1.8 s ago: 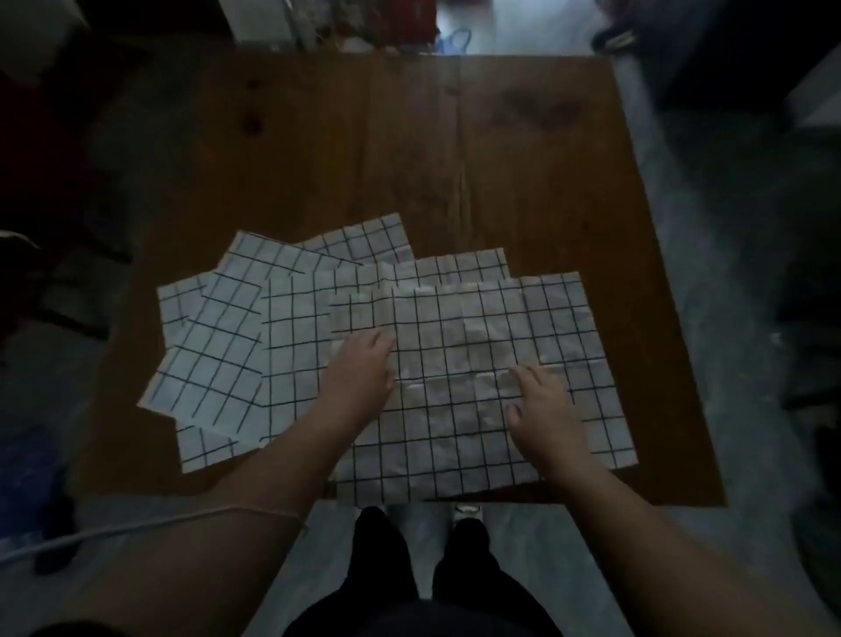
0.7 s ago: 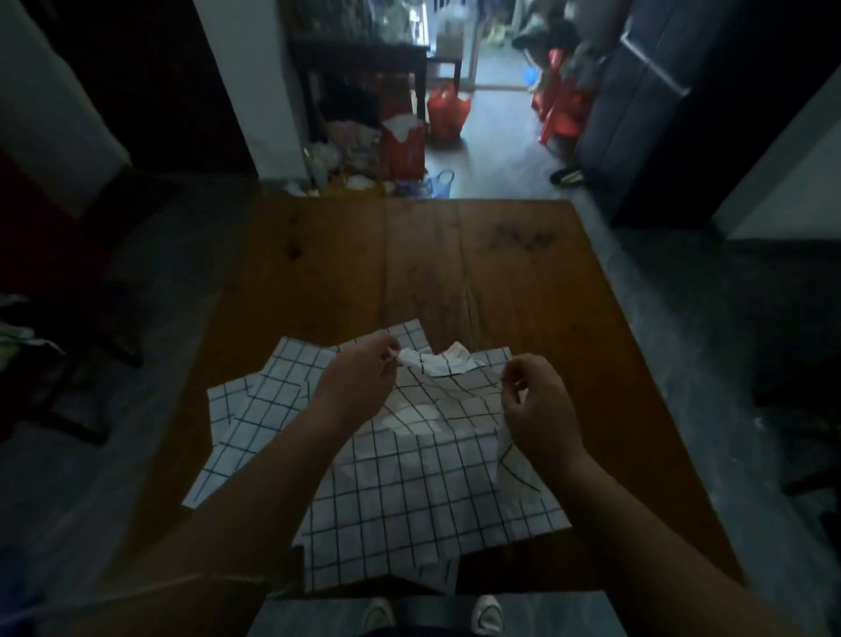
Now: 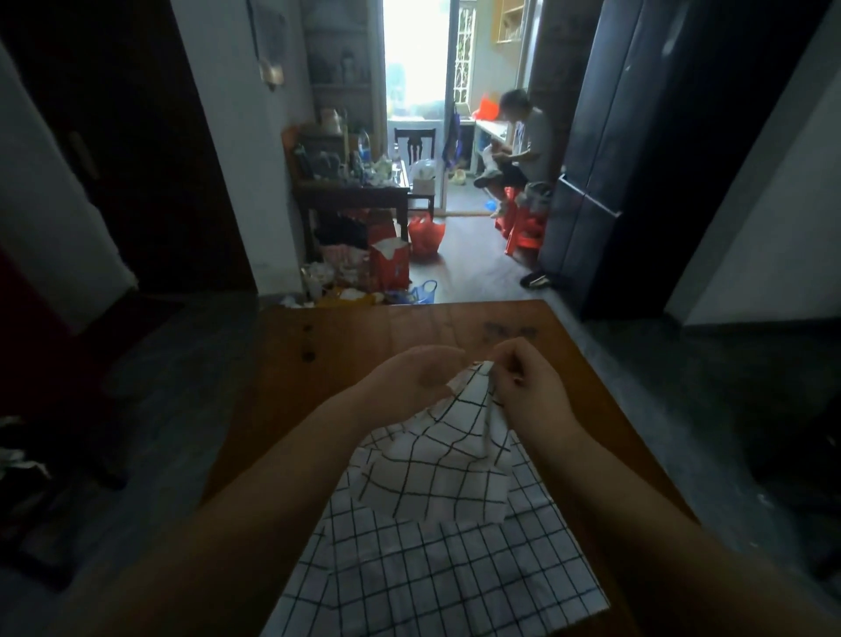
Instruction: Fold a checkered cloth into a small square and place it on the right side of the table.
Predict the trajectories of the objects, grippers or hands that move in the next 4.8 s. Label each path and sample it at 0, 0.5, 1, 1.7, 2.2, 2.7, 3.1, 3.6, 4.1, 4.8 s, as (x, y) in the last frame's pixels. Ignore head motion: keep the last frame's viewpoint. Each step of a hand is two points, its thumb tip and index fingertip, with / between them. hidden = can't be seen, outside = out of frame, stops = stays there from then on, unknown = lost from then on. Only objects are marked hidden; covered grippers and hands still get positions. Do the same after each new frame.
white checkered cloth: (440, 457) (470, 433) (422, 406) (408, 418) (384, 393) (378, 383) (367, 389) (386, 393) (345, 394) (343, 408)
left hand: (453, 387)/(464, 352) (414, 344)/(418, 345) (387, 306)/(390, 306) (335, 338)/(336, 340) (311, 301)/(309, 299) (291, 299)/(290, 299) (283, 299)/(276, 291) (287, 310)/(290, 303) (243, 327)/(253, 322) (197, 376)/(212, 371)
right hand: (495, 367)/(496, 374) (502, 342)/(499, 346) (476, 319)/(475, 308) (464, 340)/(455, 342) (449, 377)/(459, 350) (471, 336)/(477, 330) (470, 371)/(474, 342) (504, 345)/(500, 335) (454, 355)/(452, 367) (435, 339)/(421, 341)

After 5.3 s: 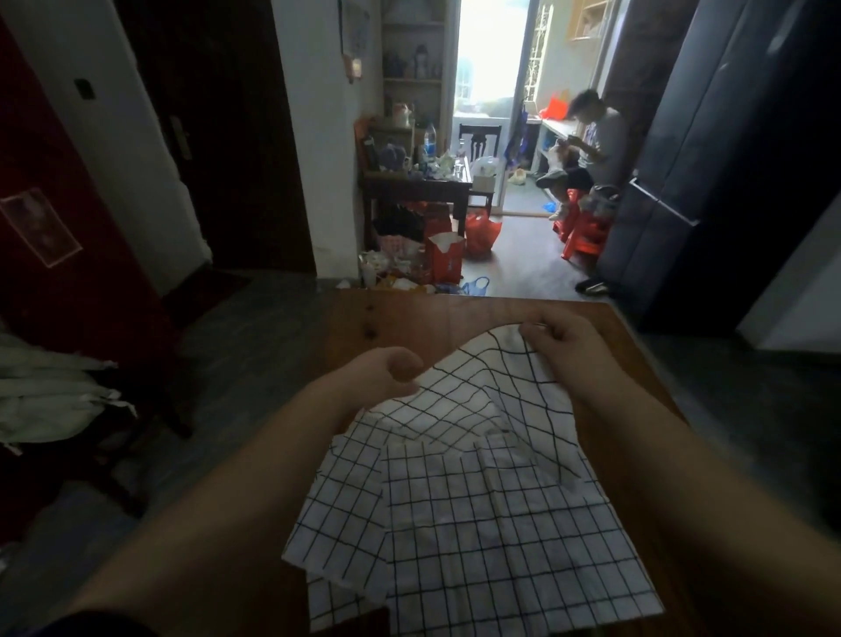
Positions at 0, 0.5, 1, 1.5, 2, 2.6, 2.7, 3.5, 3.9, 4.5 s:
white checkered cloth: (480, 394) (519, 402) (456, 376) (435, 386) (427, 401) (434, 419) (426, 413) (427, 387) (454, 385) (478, 391)
left hand: (420, 388)/(423, 362) (477, 360)/(478, 363) (450, 332)/(442, 346) (411, 336)/(403, 345) (382, 344)/(392, 338) (430, 354)/(441, 354) (427, 348)/(443, 347) (404, 322)/(422, 317) (376, 306)/(401, 326) (435, 351)/(431, 332)
right hand: (526, 325)/(514, 331) (577, 334)/(564, 340) (522, 355)/(524, 329) (459, 330)/(453, 333) (456, 356)/(455, 363) (464, 380)/(473, 394) (479, 371)/(483, 386) (481, 367)/(474, 355) (490, 356)/(493, 360) (512, 345)/(528, 369)

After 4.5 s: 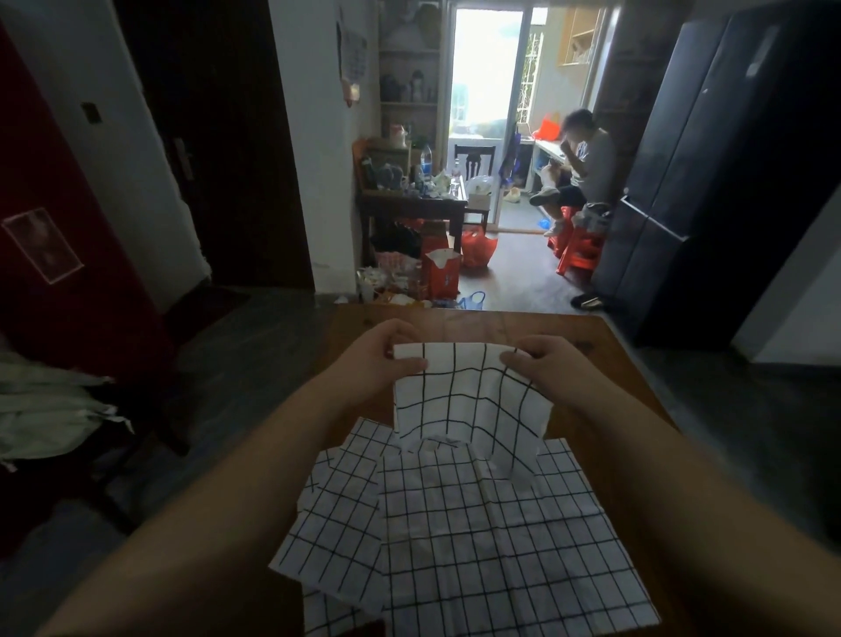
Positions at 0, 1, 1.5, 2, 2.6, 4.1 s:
white checkered cloth: (469, 398) (452, 403) (452, 391) (441, 399) (458, 411) (416, 363)
left hand: (427, 359)/(423, 341) (427, 356)/(425, 359) (390, 357)/(396, 364) (380, 347)/(390, 346) (447, 345)/(449, 342) (406, 294)/(409, 302)
right hand: (501, 353)/(517, 376) (471, 339)/(470, 350) (489, 341)/(484, 352) (487, 335)/(476, 348) (466, 338)/(467, 356) (482, 366)/(481, 348)

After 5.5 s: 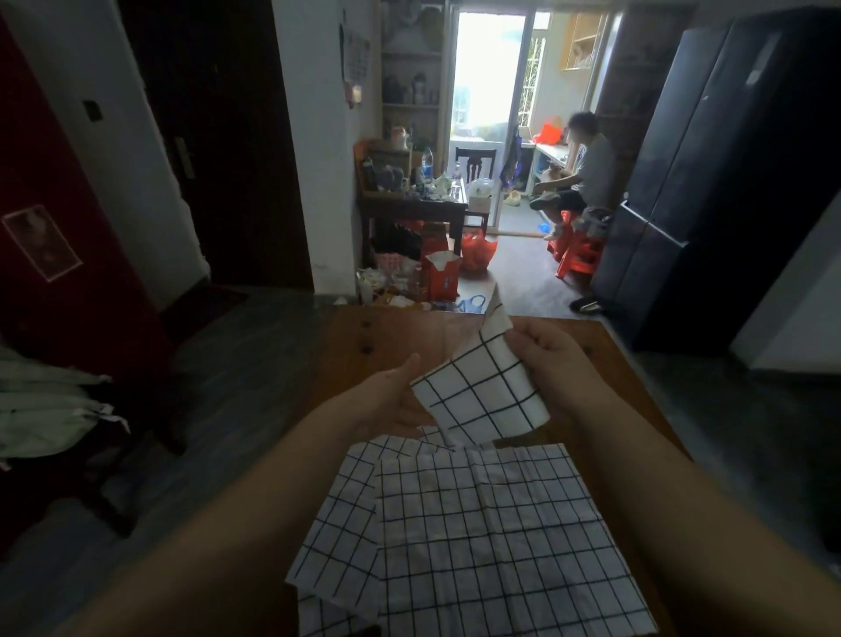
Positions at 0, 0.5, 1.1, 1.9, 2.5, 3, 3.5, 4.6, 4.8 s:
white checkered cloth: (482, 384) (486, 372) (453, 373) (468, 386) (455, 377) (453, 388) (466, 397) (652, 488) (802, 584)
left hand: (423, 354)/(423, 378) (428, 344)/(424, 322) (411, 342)/(415, 328) (447, 357)/(450, 343) (445, 338)/(452, 347) (440, 336)/(453, 339) (433, 372)/(446, 378) (587, 487)/(579, 490) (784, 536)/(772, 545)
right hand: (508, 332)/(492, 331) (540, 333)/(526, 338) (514, 347)/(505, 340) (496, 338)/(492, 340) (499, 351)/(498, 357) (495, 348)/(494, 349) (507, 347)/(510, 359) (676, 440)/(667, 440) (837, 519)/outside

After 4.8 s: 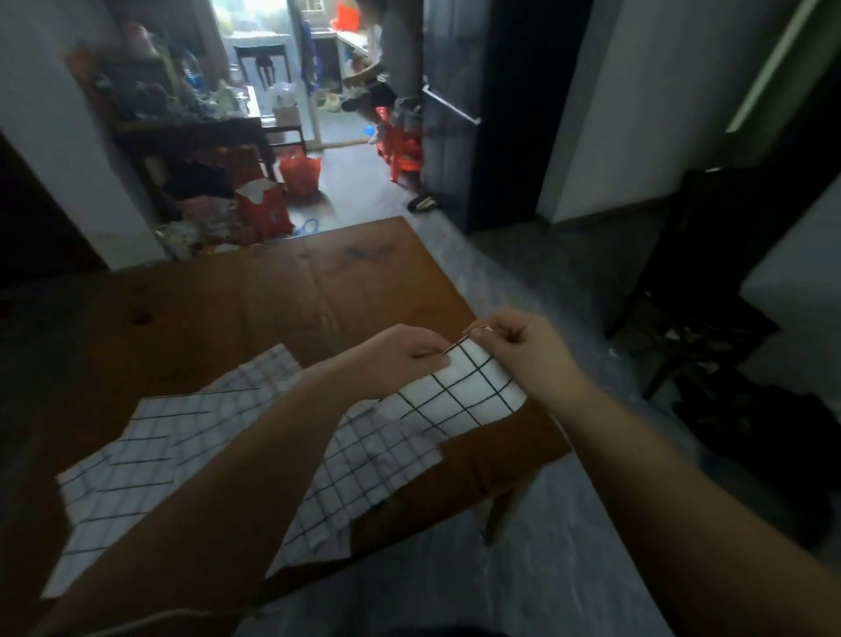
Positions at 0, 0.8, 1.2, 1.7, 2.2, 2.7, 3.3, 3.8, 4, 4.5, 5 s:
white checkered cloth: (456, 391) (790, 436) (771, 335) (668, 234) (558, 159) (454, 137) (356, 136) (316, 149) (318, 160) (351, 203) (365, 237)
left hand: (448, 359)/(445, 369) (783, 398)/(789, 411) (754, 310)/(759, 302) (659, 228)/(654, 215) (556, 156)/(549, 144) (451, 137)/(445, 132) (353, 138)/(347, 132) (322, 151)/(315, 152) (328, 160)/(321, 163) (363, 193)/(362, 203) (376, 223)/(381, 229)
right hand: (471, 332)/(468, 341) outside (828, 313)/(815, 320) (698, 217)/(696, 219) (575, 146)/(570, 152) (461, 128)/(459, 129) (361, 128)/(364, 131) (310, 139)/(311, 142) (310, 149)/(310, 151) (342, 194)/(337, 196) (353, 225)/(351, 236)

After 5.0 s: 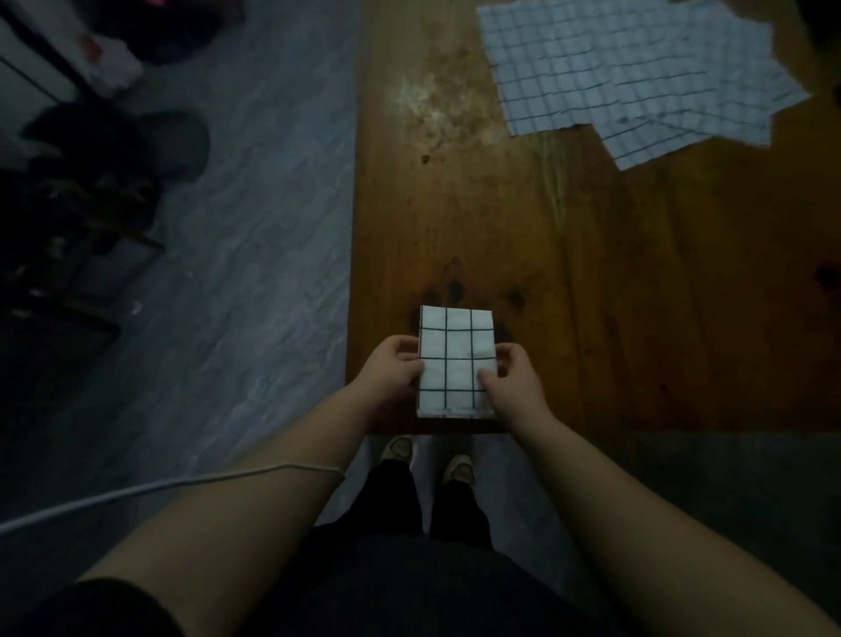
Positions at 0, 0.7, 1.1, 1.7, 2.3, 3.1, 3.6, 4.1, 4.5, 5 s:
left hand: (428, 367)/(421, 345) (401, 382)/(403, 366) (316, 340)/(305, 294) outside (66, 18)/outside outside outside outside outside outside
right hand: (481, 367)/(491, 345) (492, 386)/(495, 355) (389, 319)/(394, 261) (5, 222)/(19, 156) (121, 6)/outside outside outside outside outside outside

